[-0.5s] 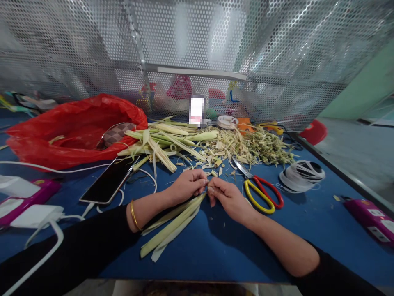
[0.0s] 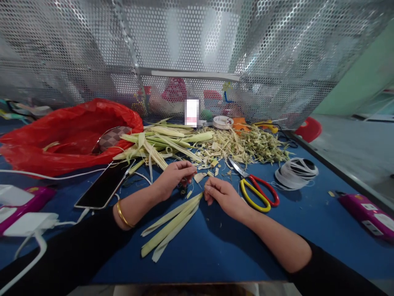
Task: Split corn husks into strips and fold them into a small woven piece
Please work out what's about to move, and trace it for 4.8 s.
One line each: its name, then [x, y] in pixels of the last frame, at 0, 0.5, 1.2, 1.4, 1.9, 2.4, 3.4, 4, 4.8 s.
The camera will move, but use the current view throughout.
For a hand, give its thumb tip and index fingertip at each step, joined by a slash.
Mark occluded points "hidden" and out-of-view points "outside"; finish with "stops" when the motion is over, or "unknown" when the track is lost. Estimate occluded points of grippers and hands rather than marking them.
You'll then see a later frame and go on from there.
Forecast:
bundle of pale green corn husk strips: [179, 220] [179, 220] [175, 226] [175, 225] [176, 229] [175, 228] [176, 224] stops
left hand: [198, 169]/[195, 175] [201, 183]/[196, 194] [206, 183]/[200, 190] [206, 188]/[202, 193] [208, 203]/[209, 207] [209, 192]/[204, 200] [208, 187]/[208, 196] [207, 185]/[206, 194] [204, 191]/[202, 190]
right hand: [204, 186]/[208, 196] [204, 188]/[205, 198] [203, 192]/[206, 203] [206, 186]/[207, 196] [207, 186]/[207, 194] [205, 195]/[207, 197] [209, 184]/[210, 192] [208, 186]/[207, 192] [211, 183]/[204, 178]

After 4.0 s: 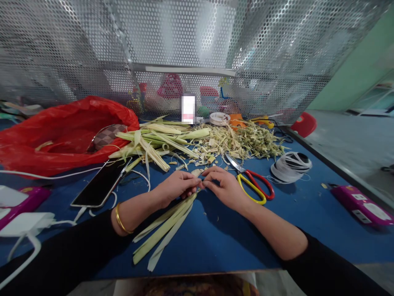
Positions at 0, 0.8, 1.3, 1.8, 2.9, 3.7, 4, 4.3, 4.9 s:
bundle of pale green corn husk strips: [173, 220] [173, 217] [174, 218] [174, 216] [178, 209] [177, 207] [177, 208] [175, 211] [174, 212]
left hand: [203, 180]/[203, 189] [201, 187]/[200, 186] [195, 181]/[196, 183] [194, 181]/[193, 182] [195, 175]/[193, 176] [192, 174]/[187, 179] [197, 173]/[192, 177] [198, 176]/[193, 179] [196, 170]/[192, 175]
right hand: [205, 181]/[204, 187] [208, 179]/[201, 174] [205, 185]/[196, 180] [202, 185]/[197, 178] [206, 179]/[206, 182] [205, 180]/[206, 184] [204, 181]/[205, 186] [203, 185]/[206, 190] [200, 184]/[198, 179]

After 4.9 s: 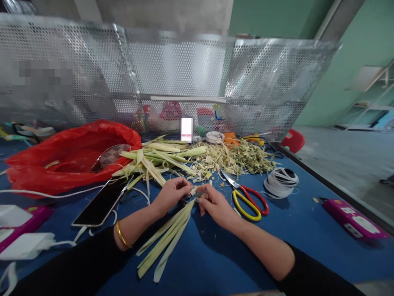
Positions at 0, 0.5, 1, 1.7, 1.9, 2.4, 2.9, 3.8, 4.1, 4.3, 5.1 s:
bundle of pale green corn husk strips: [173, 229] [183, 221] [180, 206] [166, 177] [163, 175] [161, 175] [166, 170] [171, 171] [170, 188] [175, 190] [146, 196]
scissors with red and yellow handles: [242, 194] [242, 194] [242, 194] [237, 190] [236, 190] [224, 206] [208, 216] [208, 221] [223, 194] [233, 182] [235, 194]
left hand: [194, 187]/[191, 192] [207, 198]/[206, 200] [207, 180]/[202, 186] [190, 156]/[187, 162] [187, 154]/[183, 162] [185, 153]/[174, 163] [183, 154]/[179, 163] [187, 161]/[184, 167] [190, 160]/[186, 165] [194, 163]/[185, 167] [156, 160]/[160, 159]
right hand: [198, 200]/[197, 196] [205, 187]/[204, 194] [206, 188]/[203, 191] [247, 198]/[240, 189] [244, 197]/[238, 184] [244, 189]/[213, 191] [223, 187]/[188, 197] [212, 181]/[186, 190] [211, 187]/[211, 187] [232, 182]/[233, 175] [184, 235]/[174, 204]

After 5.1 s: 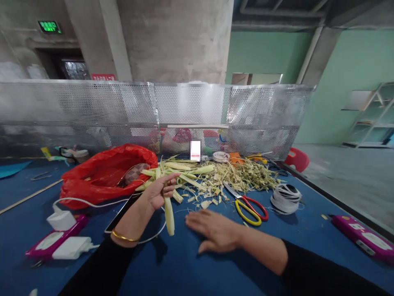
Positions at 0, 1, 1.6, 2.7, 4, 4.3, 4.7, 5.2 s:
bundle of pale green corn husk strips: [167, 206] [199, 218] [205, 215] [213, 219] [201, 210] [206, 220] [210, 220] [199, 208]
left hand: [176, 175]/[179, 174] [191, 178]/[201, 183] [193, 182]/[197, 189] [212, 211]/[216, 213] [206, 206]/[206, 207] [216, 214]/[216, 219] [216, 215]/[217, 220] [201, 196]/[202, 196]

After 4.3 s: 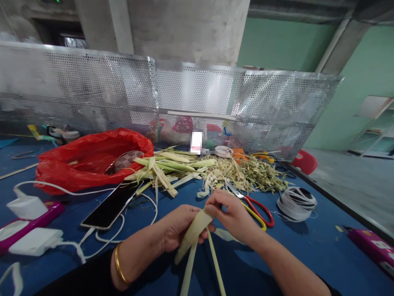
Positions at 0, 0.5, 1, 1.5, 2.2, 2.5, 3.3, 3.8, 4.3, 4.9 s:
bundle of pale green corn husk strips: [202, 222] [206, 222] [194, 207] [191, 207] [192, 207] [192, 208] [206, 218] [193, 212] [196, 215] [203, 208]
left hand: [214, 216]/[213, 222] [214, 217]/[215, 223] [198, 193]/[199, 193] [196, 192]/[198, 192] [197, 195]/[199, 189] [198, 196]/[200, 191] [215, 221]/[214, 223] [201, 202]/[201, 201] [207, 207]/[207, 207] [201, 196]/[202, 197]
right hand: [207, 205]/[208, 213] [207, 199]/[211, 208] [203, 209]/[211, 222] [203, 218]/[198, 205] [205, 209]/[208, 216] [210, 208]/[210, 217] [206, 221]/[205, 227] [195, 246]/[193, 243] [193, 242]/[189, 241] [207, 199]/[208, 205]

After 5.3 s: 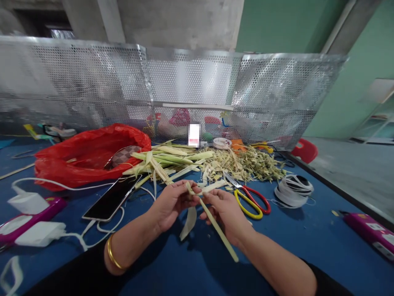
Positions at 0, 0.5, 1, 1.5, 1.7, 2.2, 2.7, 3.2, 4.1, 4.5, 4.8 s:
bundle of pale green corn husk strips: [198, 197] [195, 207] [204, 206] [205, 204] [204, 204] [205, 204] [197, 190] [196, 195] [197, 194] [200, 195] [201, 197]
left hand: [194, 185]/[195, 185] [191, 184]/[193, 184] [210, 199]/[212, 206] [209, 196]/[207, 203] [208, 198]/[208, 204] [212, 207]/[210, 203] [200, 188]/[199, 185] [202, 191]/[199, 191] [203, 192]/[200, 194] [205, 196]/[202, 196] [204, 198]/[202, 196]
right hand: [201, 192]/[206, 196] [202, 207]/[189, 198] [206, 190]/[203, 194] [206, 191]/[213, 200] [207, 190]/[213, 199] [207, 190]/[214, 200] [209, 191]/[203, 190] [217, 189]/[219, 194] [228, 180]/[223, 181] [212, 190]/[213, 199] [211, 199]/[214, 208]

